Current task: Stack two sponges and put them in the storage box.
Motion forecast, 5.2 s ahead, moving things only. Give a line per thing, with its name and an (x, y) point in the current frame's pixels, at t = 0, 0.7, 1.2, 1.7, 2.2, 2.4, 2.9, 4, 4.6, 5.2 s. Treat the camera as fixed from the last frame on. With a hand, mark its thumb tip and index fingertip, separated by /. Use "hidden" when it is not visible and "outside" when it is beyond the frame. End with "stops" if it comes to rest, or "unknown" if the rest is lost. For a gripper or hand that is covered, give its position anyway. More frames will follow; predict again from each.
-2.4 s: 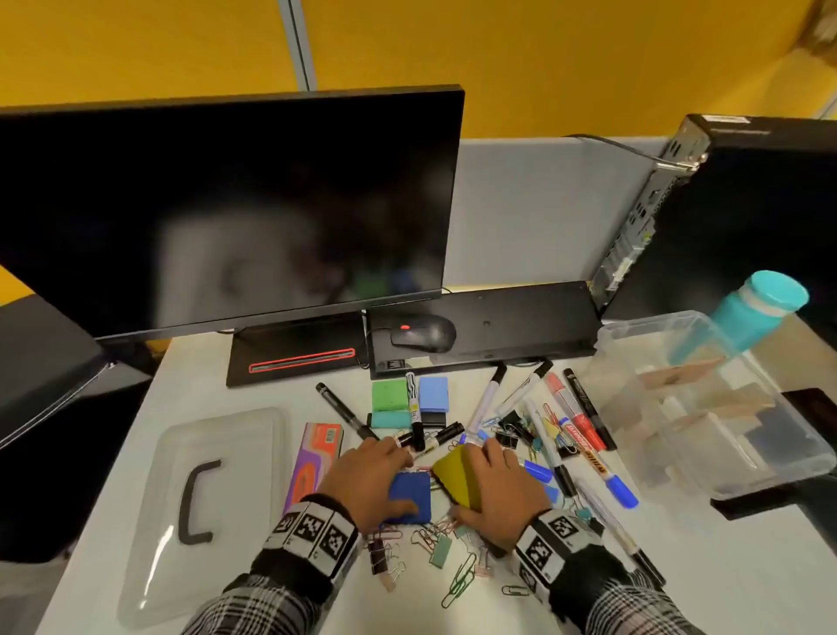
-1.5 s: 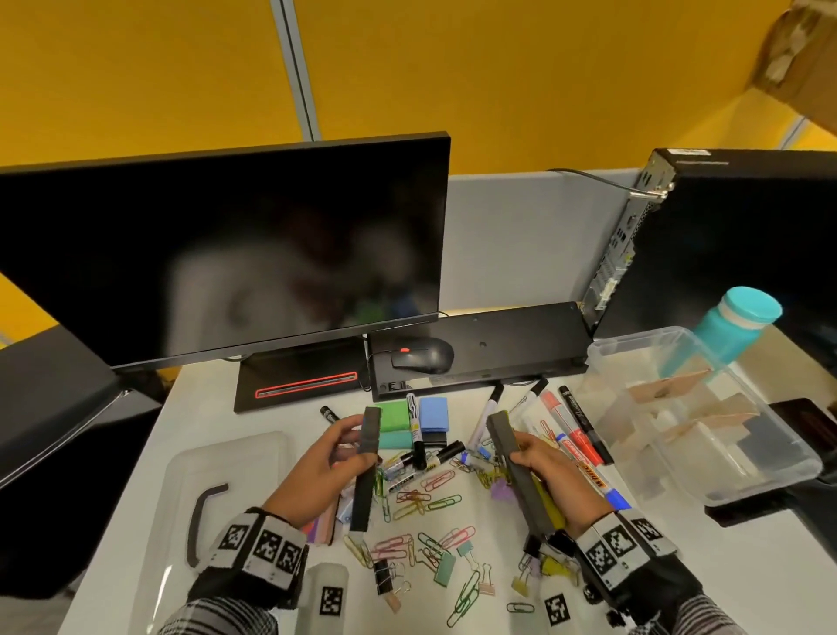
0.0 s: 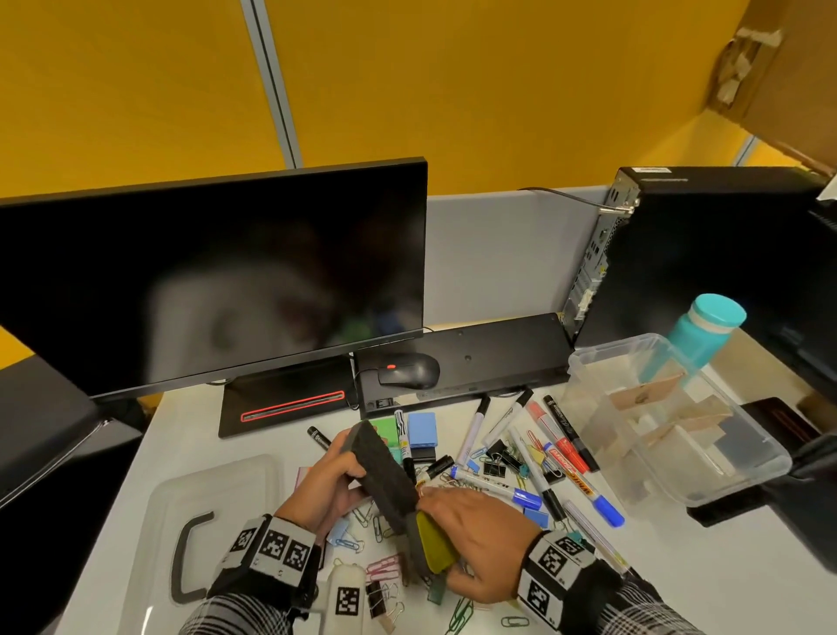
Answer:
blue sponge with dark felt: (379, 474) (369, 468) (366, 464) (370, 452) (395, 471) (386, 453) (367, 459) (387, 486) (399, 496) (449, 450)
yellow sponge with dark felt: (430, 543) (421, 513) (464, 467) (458, 489) (438, 456) (427, 469) (396, 456) (412, 478) (429, 486) (479, 461)
left hand: (368, 474)/(378, 430) (361, 475)/(374, 432) (347, 462)/(357, 422) (347, 452)/(355, 408) (392, 468)/(394, 423) (417, 448)/(408, 415) (394, 441)/(374, 408) (412, 474)/(397, 423) (419, 460)/(413, 422) (329, 493)/(303, 449)
right hand: (438, 565)/(411, 494) (407, 546)/(405, 470) (459, 486)/(448, 453) (456, 505)/(449, 490) (444, 417)/(422, 413) (425, 423)/(414, 422) (447, 508)/(434, 480) (432, 478)/(429, 474) (421, 451)/(404, 470) (484, 432)/(482, 452)

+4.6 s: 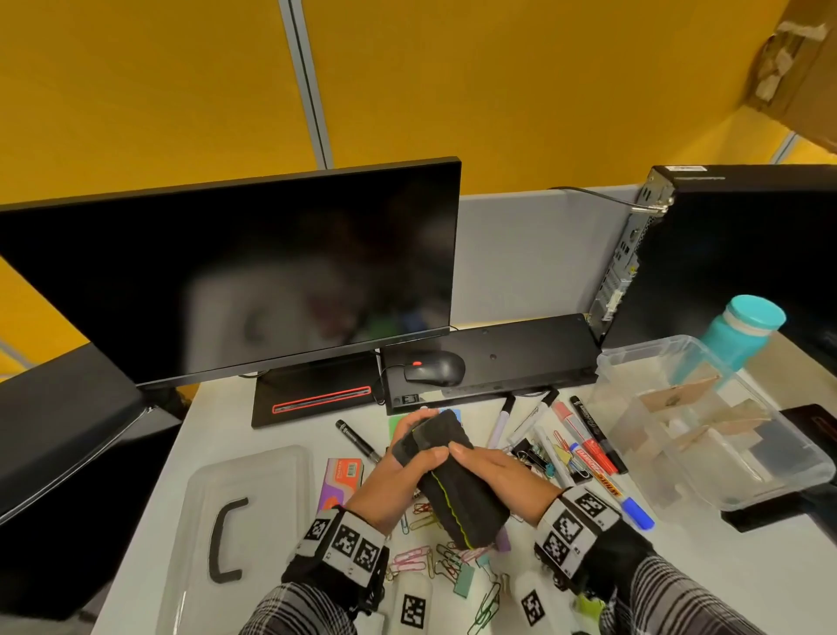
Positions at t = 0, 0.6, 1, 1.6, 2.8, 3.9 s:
blue sponge with dark felt: (429, 487) (477, 445) (470, 450) (525, 404) (700, 315) (660, 372)
yellow sponge with dark felt: (459, 479) (507, 457) (506, 453) (561, 407) (711, 335) (669, 379)
purple and orange board eraser: (340, 483) (345, 476) (367, 450) (532, 395) (720, 295) (665, 361)
left hand: (450, 452)/(442, 417) (357, 484)/(332, 441) (356, 412)/(376, 409) (542, 364)/(537, 358) (686, 353)/(647, 296) (656, 390)/(626, 398)
right hand: (451, 444)/(434, 463) (512, 429)/(510, 449) (509, 422)/(487, 426) (570, 382)/(538, 381) (724, 340)/(723, 282) (676, 355)/(675, 352)

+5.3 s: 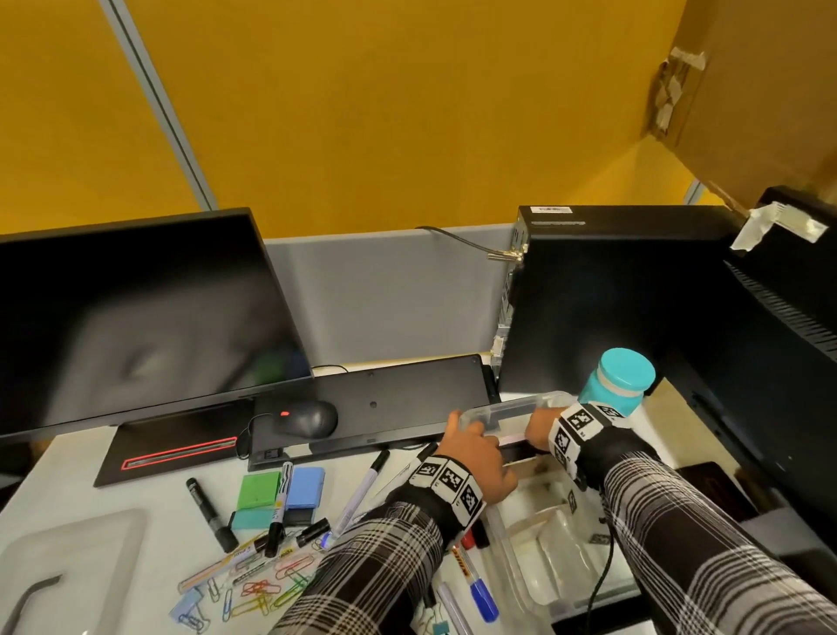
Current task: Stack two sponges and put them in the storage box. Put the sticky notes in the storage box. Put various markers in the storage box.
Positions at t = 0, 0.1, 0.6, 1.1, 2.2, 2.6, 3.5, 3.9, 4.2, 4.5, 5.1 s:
green sticky note pack: (259, 490) (259, 490) (258, 490) (258, 490) (307, 488) (323, 479) (502, 440) (533, 426) (527, 441) (529, 440) (536, 439)
blue sticky note pack: (305, 486) (305, 486) (305, 486) (295, 484) (505, 406) hidden hidden (500, 448) stops
white marker with yellow label and black cap: (280, 508) (280, 508) (280, 508) (280, 508) (280, 508) (280, 508) (280, 508) (280, 508) (280, 508) (280, 508) (277, 482)
left hand: (514, 465)/(487, 467) (514, 467)/(489, 465) (284, 475)/(299, 443) (261, 503)/(271, 457) (318, 498)/(320, 470) (324, 481)/(331, 450) (512, 457)/(505, 395) (504, 460)/(495, 422) (505, 463)/(485, 444) (499, 469)/(493, 442) (255, 524)/(296, 473)
right hand: (525, 424)/(536, 423) (526, 433)/(534, 427) (434, 417)/(439, 423) (303, 499)/(299, 466) (512, 408)/(515, 389) (501, 423)/(508, 416) (498, 432)/(497, 436) (537, 413)/(544, 406) (540, 418)/(543, 410) (536, 418)/(542, 413) (403, 452)/(391, 440)

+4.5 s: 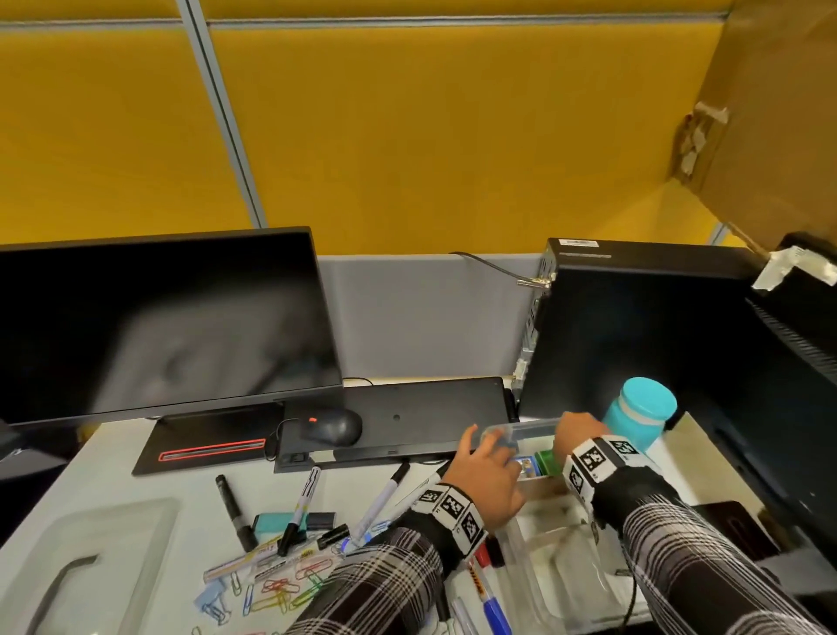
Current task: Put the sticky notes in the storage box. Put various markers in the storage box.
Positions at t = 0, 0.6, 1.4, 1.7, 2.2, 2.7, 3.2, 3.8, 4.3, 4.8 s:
white marker with yellow label and black cap: (299, 511) (305, 482) (315, 497) (301, 485) (312, 497) (350, 480) (393, 505) (591, 509) (552, 517) (552, 517)
teal highlighter with black cap: (285, 522) (285, 522) (285, 522) (287, 510) (305, 511) (338, 495) (394, 517) hidden hidden hidden
pale lavender marker with black cap: (381, 500) (381, 500) (368, 505) (365, 492) (503, 448) (560, 519) hidden hidden hidden hidden
white marker with black cap: (415, 488) (415, 488) (375, 482) (380, 482) (532, 441) (553, 480) hidden hidden hidden hidden
orange-labelled marker with blue cap: (488, 602) (488, 602) (488, 602) (488, 602) (488, 602) (488, 602) (488, 602) (488, 602) (488, 602) (460, 538)
slim white marker with black cap: (432, 566) (432, 566) (432, 566) (432, 566) (432, 566) (432, 566) (432, 566) (432, 566) (432, 566) (441, 588)
left hand: (520, 485)/(514, 460) (281, 521)/(322, 476) (291, 518)/(306, 491) (283, 490)/(292, 483) (300, 511)/(298, 493) (339, 489)/(336, 470) (384, 517)/(384, 507) (559, 505)/(556, 484) (434, 518)/(456, 513) (419, 560)/(441, 542)
right hand: (557, 440)/(563, 436) (428, 461)/(416, 449) (401, 489)/(383, 464) (398, 495)/(390, 470) (536, 455)/(537, 446) (562, 493)/(558, 478) (602, 501)/(586, 473) (631, 524)/(635, 494) (596, 520)/(603, 482) (467, 558)/(468, 531)

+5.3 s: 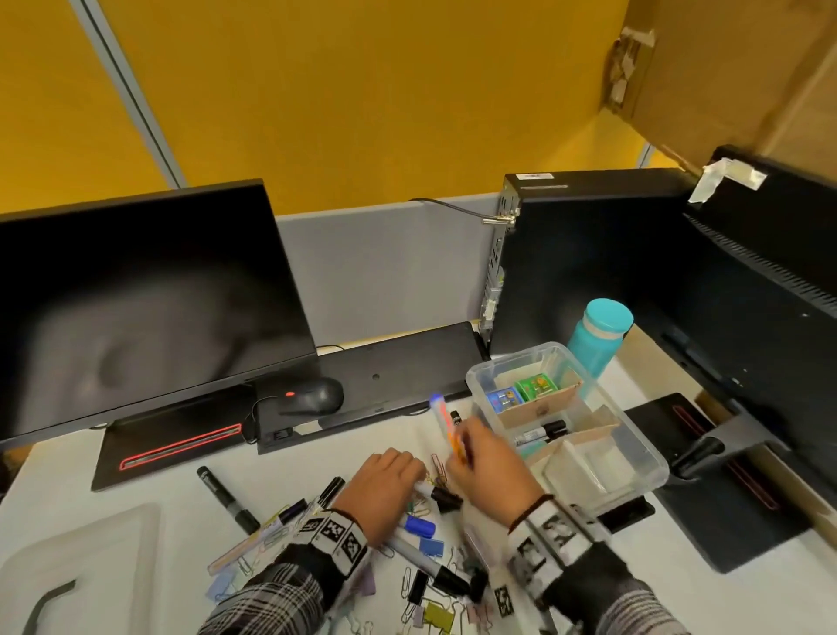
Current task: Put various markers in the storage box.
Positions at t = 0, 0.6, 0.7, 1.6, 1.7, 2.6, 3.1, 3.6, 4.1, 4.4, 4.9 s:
slim white marker with black cap: (435, 494) (415, 468) (420, 467) hidden hidden hidden hidden hidden hidden hidden hidden
red marker: (475, 461) (475, 461) (475, 461) (475, 461) (475, 461) (436, 479) (382, 440) (420, 458) (487, 426) (561, 418) (544, 426)
black marker: (474, 441) (474, 441) (474, 441) (474, 441) (474, 441) (461, 426) (436, 414) (536, 437) (547, 437) hidden hidden
left hand: (413, 506)/(425, 487) (405, 482)/(411, 460) (407, 491)/(417, 458) (439, 462)/(452, 447) (430, 476)/(441, 460) (412, 472)/(428, 456) (368, 448)/(371, 434) (407, 467)/(409, 454) (474, 453)/(478, 421) (538, 431)/(546, 402) (420, 471)/(432, 465)
right hand: (449, 451)/(452, 438) (571, 419)/(543, 407) (584, 417)/(566, 393) (571, 438)/(569, 401) (525, 464)/(511, 433) (453, 499)/(466, 428) (462, 422)/(457, 407) (564, 415)/(547, 414) (594, 437)/(604, 400) (596, 437)/(605, 404) (572, 444)/(568, 409)

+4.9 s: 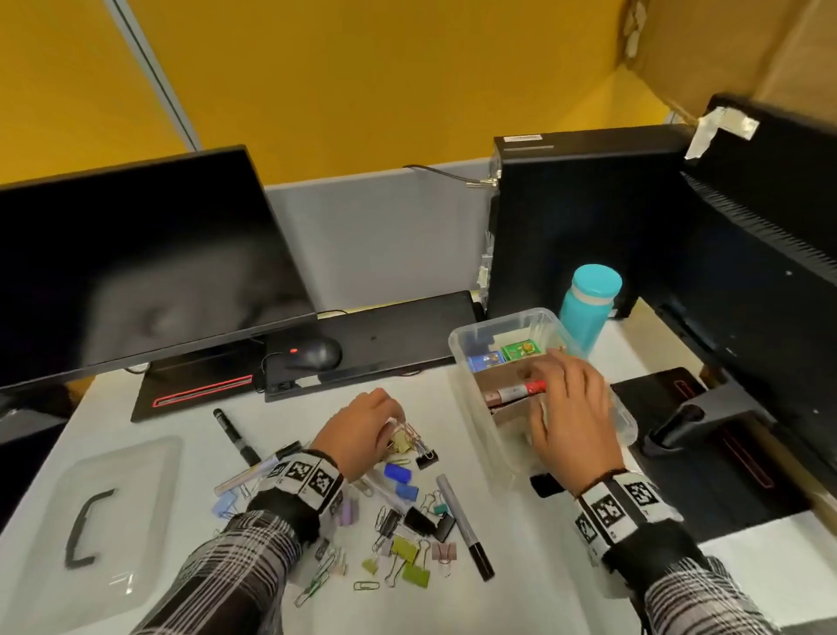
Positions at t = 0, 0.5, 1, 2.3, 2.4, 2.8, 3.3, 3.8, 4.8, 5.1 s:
long grey marker with black cap: (464, 526) (450, 494) (413, 425) hidden hidden hidden hidden hidden hidden hidden
grey marker with black cap: (399, 504) (406, 509) (383, 442) (493, 379) (518, 374) (517, 391) (523, 394) stops
white marker with blue cap: (391, 471) (391, 471) (391, 471) (391, 471) (391, 471) (391, 471) (391, 471) (337, 455) (247, 455) (267, 446)
printed white marker with black cap: (305, 454) (305, 454) (305, 454) (305, 454) (305, 454) (305, 454) (311, 446) (312, 445) (241, 429) (247, 432)
black marker: (237, 437) (237, 437) (237, 437) (237, 437) (237, 437) (237, 437) (237, 437) (237, 437) (243, 443) (251, 448)
left hand: (392, 418)/(405, 414) (389, 491)/(400, 484) (366, 446)/(371, 440) (462, 401)/(477, 369) (485, 394)/(502, 359) (496, 400)/(522, 366) (305, 464)/(312, 450) (304, 460)/(306, 437) (223, 433)/(241, 414) (231, 437)/(242, 422)
right hand: (534, 399)/(535, 368) (447, 500)/(454, 494) (409, 433)/(416, 429) (571, 400)/(582, 369) (571, 400)/(580, 370) (573, 403)/(582, 375) (496, 398)/(499, 365) (386, 471)/(375, 449) (285, 464)/(282, 443) (311, 456)/(304, 437)

